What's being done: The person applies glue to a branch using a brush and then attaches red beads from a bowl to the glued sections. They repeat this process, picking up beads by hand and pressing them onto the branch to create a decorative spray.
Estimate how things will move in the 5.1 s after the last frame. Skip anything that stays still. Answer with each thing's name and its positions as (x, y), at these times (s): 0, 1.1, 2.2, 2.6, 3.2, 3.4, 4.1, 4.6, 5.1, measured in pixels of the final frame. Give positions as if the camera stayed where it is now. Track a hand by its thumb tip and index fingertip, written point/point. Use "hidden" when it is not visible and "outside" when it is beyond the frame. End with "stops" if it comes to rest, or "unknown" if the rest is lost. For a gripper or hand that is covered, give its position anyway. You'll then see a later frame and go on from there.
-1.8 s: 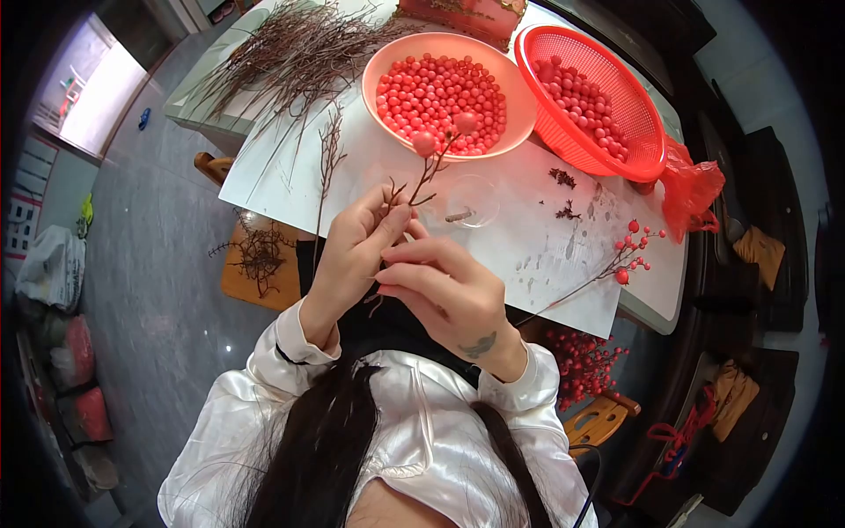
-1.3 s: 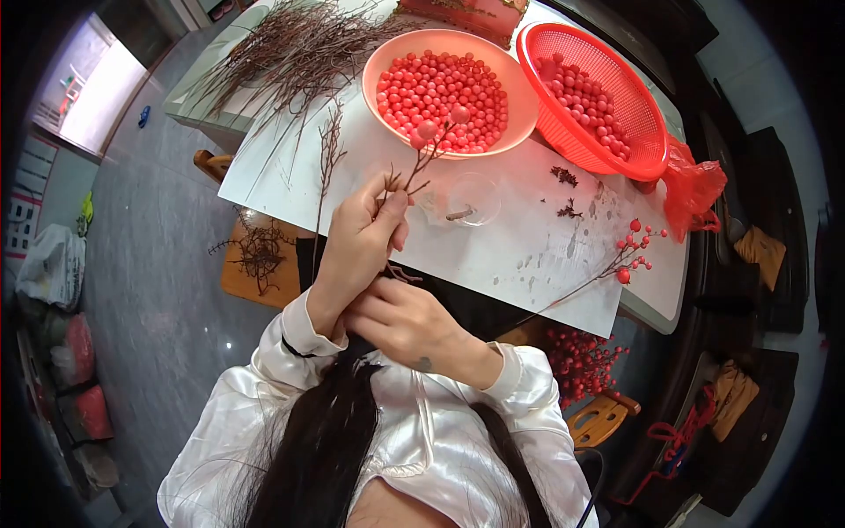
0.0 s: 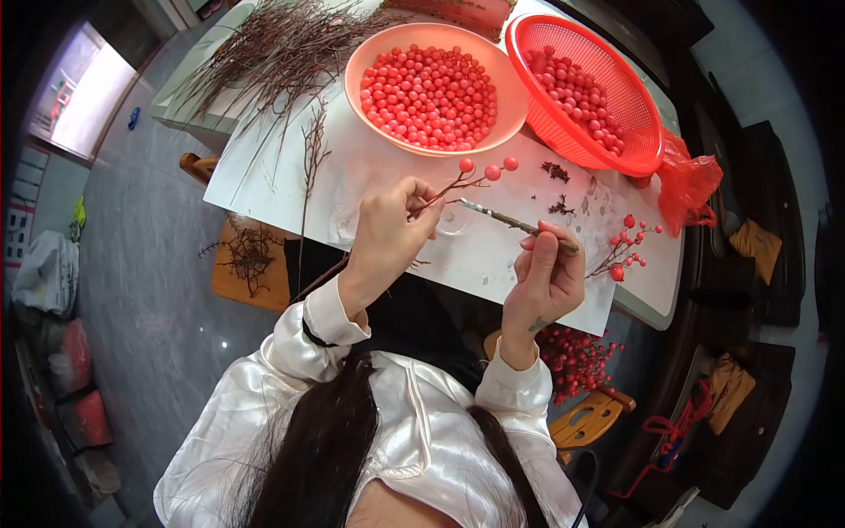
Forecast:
brown branch with red berries: (409, 218) (397, 200) (413, 182) (411, 204) (413, 217) (414, 217) (413, 217) (394, 214) (399, 216)
thin glue brush: (515, 223) (464, 219) (464, 219) hidden hidden hidden hidden hidden hidden
red bead: hidden hidden (535, 165) (490, 204) (472, 208) (472, 209) (462, 208) (443, 154) (457, 145)
left hand: (442, 204)/(435, 203) (421, 188)/(415, 188) (434, 185)/(429, 191) (438, 200)/(434, 201) (444, 205)/(440, 209) (445, 207)/(441, 209) (443, 204)/(440, 208) (387, 166)/(405, 169) (328, 167)/(391, 152)
right hand: (549, 234)/(543, 225) (527, 168)/(531, 139) (530, 178)/(533, 152) (491, 215)/(482, 191) (480, 211)/(457, 193) (478, 212)/(455, 193) (468, 211)/(449, 190) (444, 263)/(448, 225) (416, 221)/(425, 205)

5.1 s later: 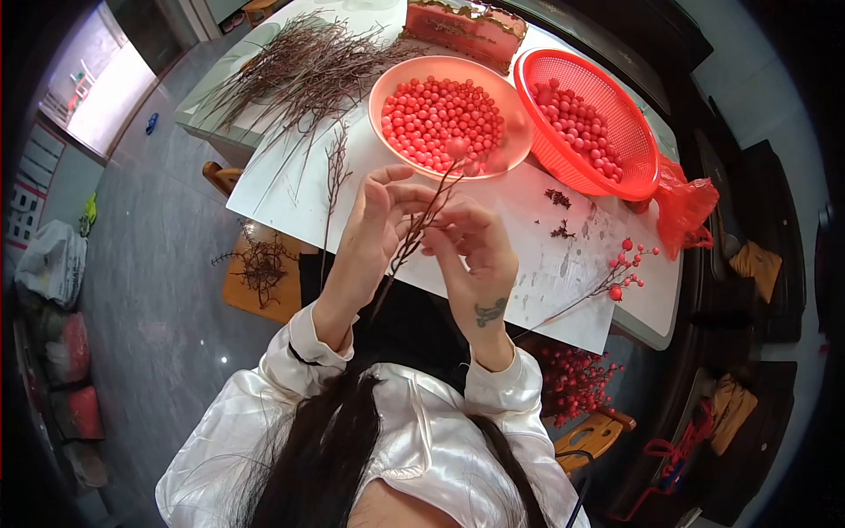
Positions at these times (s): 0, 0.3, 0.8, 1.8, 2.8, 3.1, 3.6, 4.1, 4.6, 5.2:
brown branch with red berries: (420, 227) (428, 225) (418, 219) (429, 227) (430, 221) (418, 218) (365, 218) (368, 199) (409, 217) (422, 217)
thin glue brush: (473, 237) (473, 237) (473, 237) (473, 237) (473, 237) (473, 237) (473, 237) (473, 237) (474, 236) (508, 235)
red bead: (471, 168) (507, 163) (447, 131) (476, 147) (461, 151) (443, 157) (331, 128) (382, 136) (433, 162) (442, 168)
left hand: (366, 178)/(414, 172) (416, 239)/(423, 188) (432, 234)/(428, 206) (434, 232)/(428, 214) (397, 217)/(423, 192) (432, 236)/(440, 201) (358, 190)/(404, 212) (384, 193)/(406, 203) (424, 212)/(425, 216) (433, 215)/(439, 215)
right hand: (434, 233)/(442, 219) (460, 225)/(462, 213) (463, 227)/(467, 214) (478, 225)/(475, 211) (450, 225)/(442, 216) (436, 229)/(432, 213) (437, 243)/(437, 234) (472, 298)/(470, 286) (479, 243)/(484, 229) (542, 247)/(533, 240)

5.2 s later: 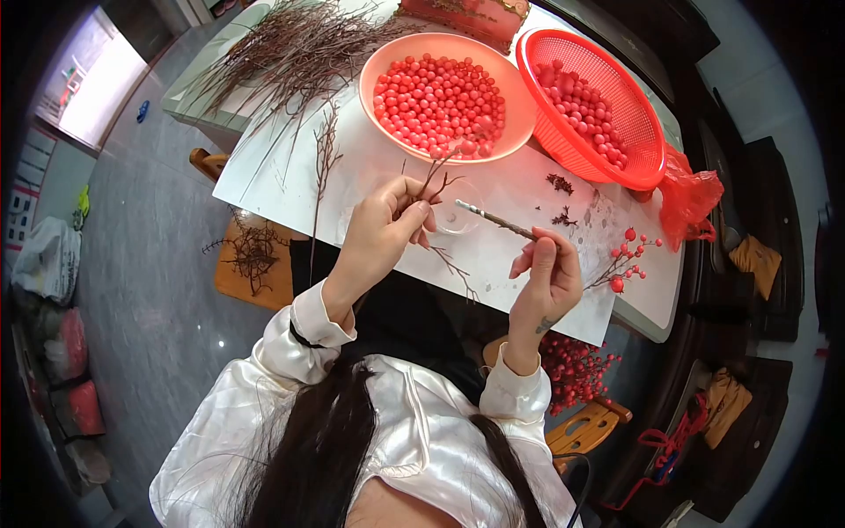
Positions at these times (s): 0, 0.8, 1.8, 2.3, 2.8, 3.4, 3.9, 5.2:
red bead: (437, 152) (456, 159) (451, 163) (449, 175) (449, 179) (450, 177) (447, 175) (448, 156)
left hand: (428, 203)/(434, 203) (444, 207)/(439, 199) (442, 209)/(439, 208) (437, 216)/(433, 218) (437, 218)/(432, 220) (438, 216)/(433, 216) (436, 215)/(430, 215) (444, 195)/(440, 201)
right hand: (545, 240)/(536, 231) (551, 242)/(540, 234) (551, 243)/(540, 235) (556, 238)/(546, 230) (554, 244)/(544, 235) (551, 238)/(541, 230) (566, 245)/(553, 235) (569, 246)/(555, 237)

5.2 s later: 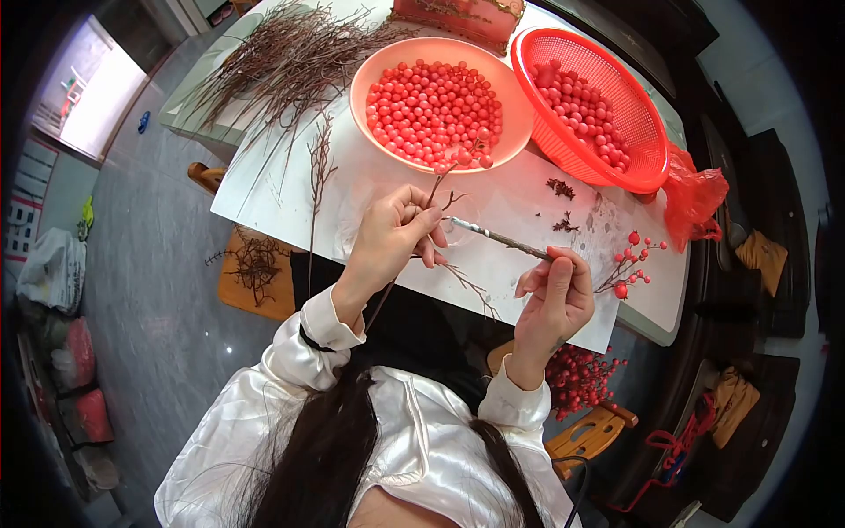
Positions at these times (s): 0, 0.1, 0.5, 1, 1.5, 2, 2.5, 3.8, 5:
brown branch with red berries: (420, 218) (420, 219) (415, 218) (378, 221) (379, 221) (378, 223) (374, 224) (404, 226) (408, 237)
thin glue brush: (506, 240) (505, 240) (504, 232) (473, 233) stops
red bead: (440, 168) (441, 169) (433, 166) (388, 161) (392, 153) (391, 159) (392, 164) (438, 180) (447, 187)
red bead: hidden hidden hidden hidden hidden hidden hidden (450, 198) (460, 217)
left hand: (437, 208)/(433, 215) (438, 210)/(435, 215) (430, 209)/(428, 214) (389, 213)/(391, 210) (393, 212)/(397, 208) (392, 213)/(394, 206) (387, 208)/(398, 200) (430, 215)/(440, 232) (435, 229)/(446, 239)
right hand: (567, 260)/(552, 250) (563, 260)/(549, 249) (546, 244)/(535, 236) (493, 224)/(497, 209) (470, 147)/(469, 141) (456, 143)/(459, 136) (457, 123)/(457, 118) (464, 195)/(440, 192) (467, 217)/(448, 208)

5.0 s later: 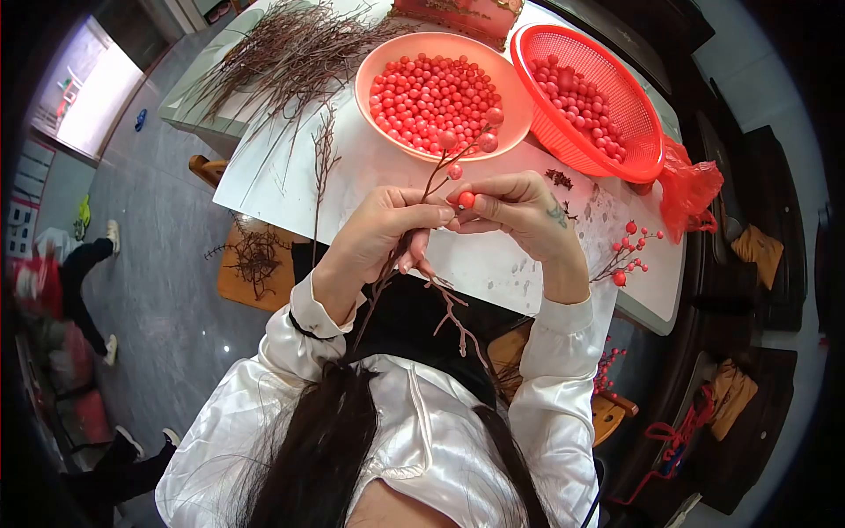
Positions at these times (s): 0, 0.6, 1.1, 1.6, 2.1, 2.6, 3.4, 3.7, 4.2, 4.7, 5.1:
brown branch with red berries: (416, 218) (415, 219) (410, 221) (404, 224) (402, 212) (390, 203) (412, 214) (413, 214) (411, 214) (413, 215) (397, 214)
red bead: (454, 170) (454, 170) (429, 159) (422, 159) (412, 139) (397, 128) (433, 136) (436, 136) (420, 120) (418, 72) (391, 80)
red bead: (466, 199) (464, 205) (437, 172) (428, 176) (427, 160) (410, 144) (455, 161) (459, 161) (437, 135) (430, 112) (412, 117)
red bead: hidden hidden hidden hidden hidden hidden (457, 201) (456, 204) (449, 175) (443, 155) (422, 161)
left hand: (443, 210)/(453, 220) (442, 211)/(454, 223) (429, 196)/(442, 198) (415, 228)/(420, 216) (412, 211)/(416, 205) (401, 193)/(405, 191) (432, 208)/(435, 203) (435, 208)/(437, 204) (421, 192)/(434, 182) (414, 206)/(420, 168) (421, 215)/(405, 199)
right hand: (473, 199)/(454, 191) (470, 204)/(451, 195) (514, 171)/(496, 154) (529, 229)/(530, 203) (464, 132)/(464, 130) (466, 115)/(469, 104) (468, 202)/(453, 187) (466, 204)/(453, 191) (497, 173)/(472, 158) (408, 263)/(407, 253) (405, 254)/(403, 243)

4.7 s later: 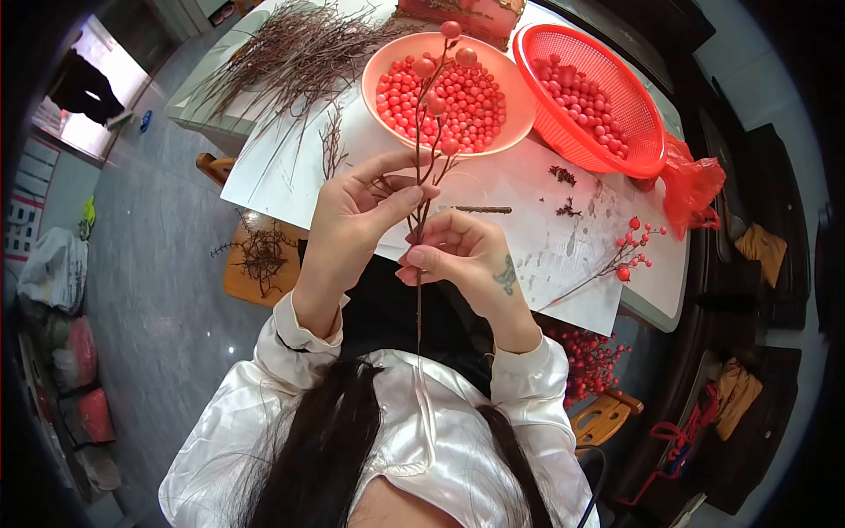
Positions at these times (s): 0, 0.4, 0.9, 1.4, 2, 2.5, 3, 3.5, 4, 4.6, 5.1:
brown branch with red berries: (420, 205) (405, 205) (401, 212) (378, 228) (376, 238) (359, 244) (362, 242) (374, 242) (374, 245) (364, 233) (354, 234)
thin glue brush: (481, 209) (481, 209) (481, 209) (481, 209) (481, 209) (484, 209) (504, 203) (513, 203) (511, 201) (483, 204) (483, 204)
red bead: (424, 67) (398, 75) (392, 95) (355, 117) (362, 132) (332, 141) (337, 146) (353, 147) (352, 148) (339, 150) (336, 148)
red bead: (436, 106) (419, 111) (412, 125) (376, 145) (379, 157) (352, 164) (355, 167) (371, 167) (370, 169) (357, 171) (356, 169)
red bead: (449, 147) (429, 154) (415, 157) (380, 179) (378, 184) (357, 192) (361, 193) (368, 191) (368, 193) hidden hidden
left hand: (421, 195)/(427, 159) (428, 204)/(412, 189) (423, 209)/(403, 177) (388, 204)/(364, 152) (405, 214)/(408, 205) (422, 202)/(429, 190) (432, 203)/(429, 197) (448, 198)/(438, 194) (444, 198)/(436, 198) (435, 197)/(432, 189) (426, 192)/(435, 179)
right hand: (415, 251)/(414, 243) (412, 244)/(410, 234) (434, 193)/(435, 194) (398, 201)/(398, 206) (407, 245)/(408, 220) (490, 212)/(496, 198) (533, 205)/(521, 203) (555, 208)/(538, 205) (548, 206)/(533, 203) (536, 161)/(540, 151) (465, 137)/(458, 135)

